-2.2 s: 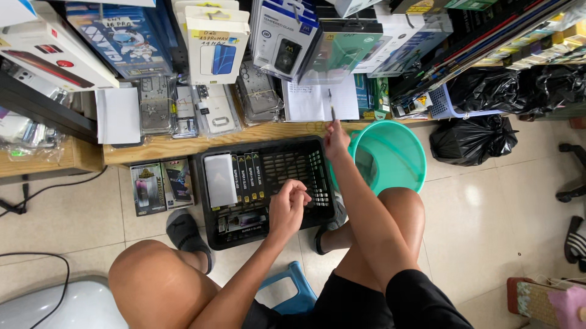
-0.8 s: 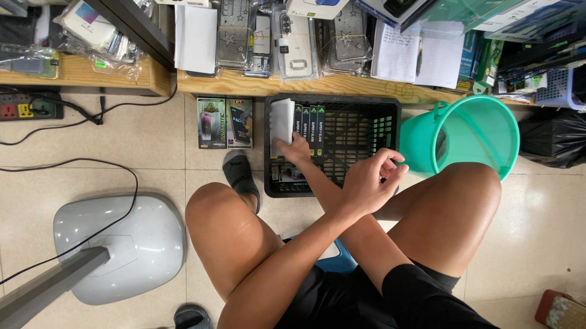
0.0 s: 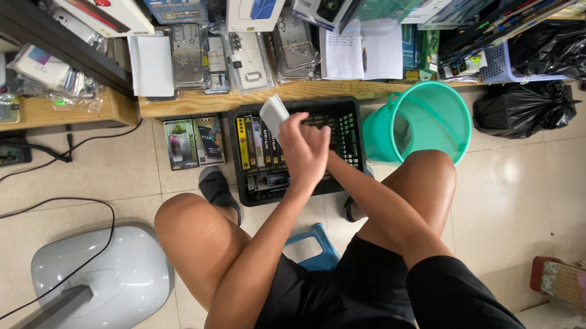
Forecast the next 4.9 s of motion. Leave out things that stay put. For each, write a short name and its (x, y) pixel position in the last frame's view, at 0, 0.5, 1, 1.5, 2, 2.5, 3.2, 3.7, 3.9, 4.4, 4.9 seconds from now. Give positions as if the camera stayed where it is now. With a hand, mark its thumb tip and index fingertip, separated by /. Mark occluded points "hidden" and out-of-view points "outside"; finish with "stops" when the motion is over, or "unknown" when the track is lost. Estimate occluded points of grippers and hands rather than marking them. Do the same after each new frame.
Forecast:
stack of white screen protector sleeves: (277, 119) (368, 133) (404, 128) (405, 118) (389, 124) (384, 123) (381, 122) (409, 107) (406, 111) (397, 113) (394, 113)
left hand: (326, 127)/(307, 113) (337, 131)/(311, 125) (345, 135)/(336, 126) (339, 128)/(317, 114) (333, 130)/(307, 117) (330, 126)/(305, 118) (332, 128)/(310, 114) (344, 126)/(322, 108) (342, 128)/(323, 111) (338, 130)/(318, 106) (336, 129)/(316, 107)
right hand: (289, 141)/(299, 141) (317, 169)/(331, 151) (335, 176)/(349, 149) (337, 177)/(345, 139) (341, 136)/(336, 140) (336, 135)/(333, 137) (336, 135)/(333, 134) (354, 124)/(363, 102) (352, 125)/(347, 114) (340, 137)/(342, 117) (349, 132)/(346, 118)

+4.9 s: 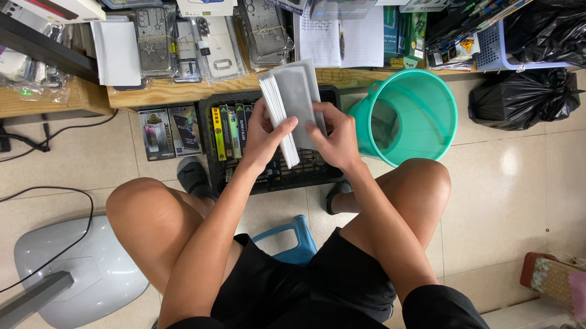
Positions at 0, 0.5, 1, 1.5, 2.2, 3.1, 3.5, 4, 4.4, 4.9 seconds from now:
right hand: (310, 123)/(306, 108) (301, 122)/(303, 95) (289, 133)/(295, 101) (307, 122)/(301, 101) (311, 122)/(302, 107) (290, 132)/(290, 113) (308, 121)/(302, 104) (303, 124)/(297, 106) (287, 135)/(291, 113) (307, 125)/(301, 110)

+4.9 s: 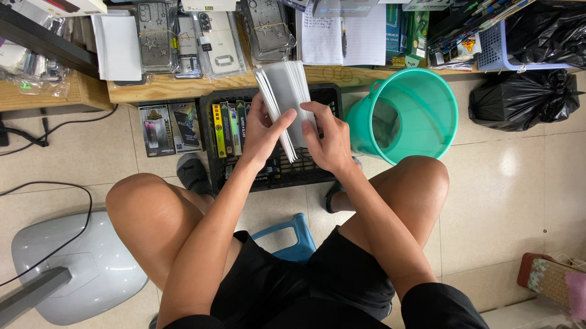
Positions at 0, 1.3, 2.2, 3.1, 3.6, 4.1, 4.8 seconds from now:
stack of white screen protector sleeves: (286, 105) (285, 103) (284, 102) (280, 104) (270, 106) (279, 117) (331, 102)
left hand: (293, 113)/(274, 89) (291, 112)/(273, 87) (291, 112)/(272, 87) (293, 111)/(269, 86) (307, 129)/(262, 80) (313, 130)/(276, 92) (289, 93)/(265, 77)
right hand: (310, 122)/(303, 106) (288, 133)/(290, 116) (286, 137)/(287, 117) (283, 140)/(303, 101) (315, 107)/(288, 113) (318, 107)/(294, 110) (357, 98)/(357, 98)

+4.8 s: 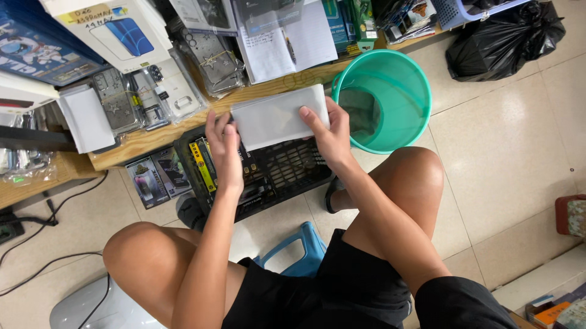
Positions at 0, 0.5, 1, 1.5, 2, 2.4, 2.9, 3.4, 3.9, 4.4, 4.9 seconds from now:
stack of white screen protector sleeves: (279, 118) (270, 158) (254, 161) (264, 158) (255, 127) (275, 119) (255, 146) (224, 151) (206, 153) (210, 139) (210, 163)
left hand: (231, 124)/(211, 113) (238, 138)/(264, 144) (241, 145)/(265, 146) (246, 142)/(264, 147) (229, 133)/(220, 125) (250, 131)/(242, 124) (281, 148)/(252, 131) (246, 142)/(222, 138) (207, 134)/(190, 139) (227, 135)/(177, 139) (264, 161)/(256, 150)
right hand: (302, 108)/(304, 106) (250, 190)/(262, 109) (234, 203)/(238, 130) (243, 177)/(250, 135) (253, 141)/(271, 100) (271, 126)/(280, 109) (262, 155)/(271, 154) (231, 171)/(235, 156) (232, 172)/(232, 155) (233, 164)/(240, 162) (210, 178)/(221, 171)

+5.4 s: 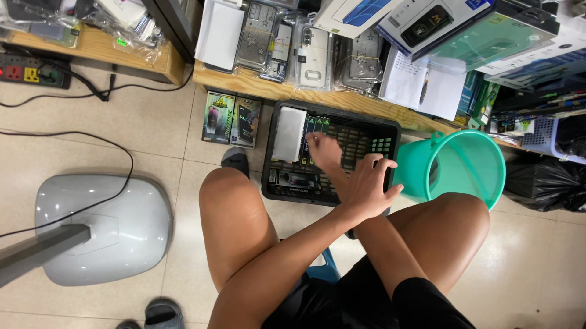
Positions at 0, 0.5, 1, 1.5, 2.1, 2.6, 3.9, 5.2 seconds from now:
ballpoint pen: (424, 91) (426, 90) (417, 127) (446, 118) (525, 258) (475, 314) (518, 273) (445, 271)
open lined notebook: (423, 85) (423, 85) (423, 85) (426, 93) (477, 196) (438, 237) (458, 254) (458, 234)
left hand: (400, 186)/(393, 166) (399, 186)/(404, 194) (402, 175)/(408, 178) (390, 159)/(390, 155) (414, 181)/(407, 172) (408, 228)/(410, 210) (420, 234)/(418, 216) (428, 237)/(412, 229)
right hand: (306, 136)/(309, 139) (427, 94)/(433, 89) (411, 122)/(406, 124) (432, 109)/(424, 121) (496, 241)/(489, 252) (488, 306)/(471, 326) (527, 247)/(512, 222) (430, 255)/(438, 251)

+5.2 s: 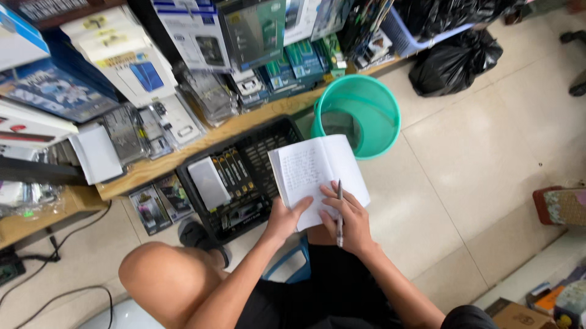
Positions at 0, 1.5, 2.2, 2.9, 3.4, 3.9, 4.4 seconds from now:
ballpoint pen: (340, 214) (363, 193) (360, 202) stops
right hand: (319, 209)/(322, 203) (335, 183)/(337, 183) (332, 186)/(336, 189) stops

